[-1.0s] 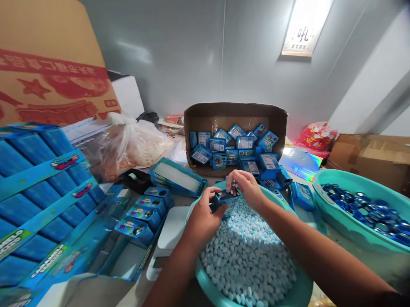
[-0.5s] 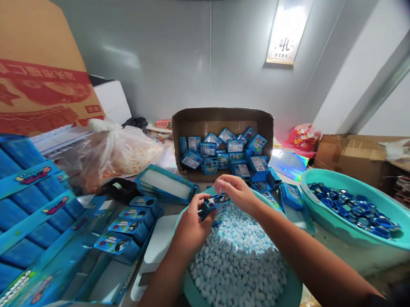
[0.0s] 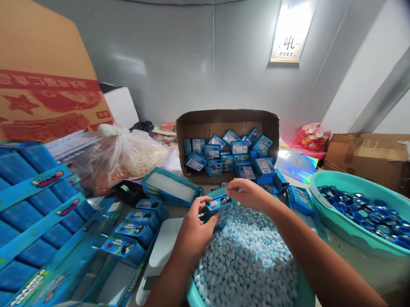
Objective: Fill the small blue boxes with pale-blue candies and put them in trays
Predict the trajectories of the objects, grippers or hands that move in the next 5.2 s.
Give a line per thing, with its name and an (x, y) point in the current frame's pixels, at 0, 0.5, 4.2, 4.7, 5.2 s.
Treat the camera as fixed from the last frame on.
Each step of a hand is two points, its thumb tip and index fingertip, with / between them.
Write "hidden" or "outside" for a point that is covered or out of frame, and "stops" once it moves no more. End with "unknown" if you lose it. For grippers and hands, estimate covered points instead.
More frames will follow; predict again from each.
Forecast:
small blue candy box: (218, 210) (218, 213) (159, 249) stops
pinch of pale-blue candies: hidden hidden hidden (236, 232) (173, 210)
left hand: (217, 212)/(211, 201) (219, 216)/(214, 202) outside outside outside
right hand: (226, 192)/(228, 197) (224, 200)/(229, 204) unknown

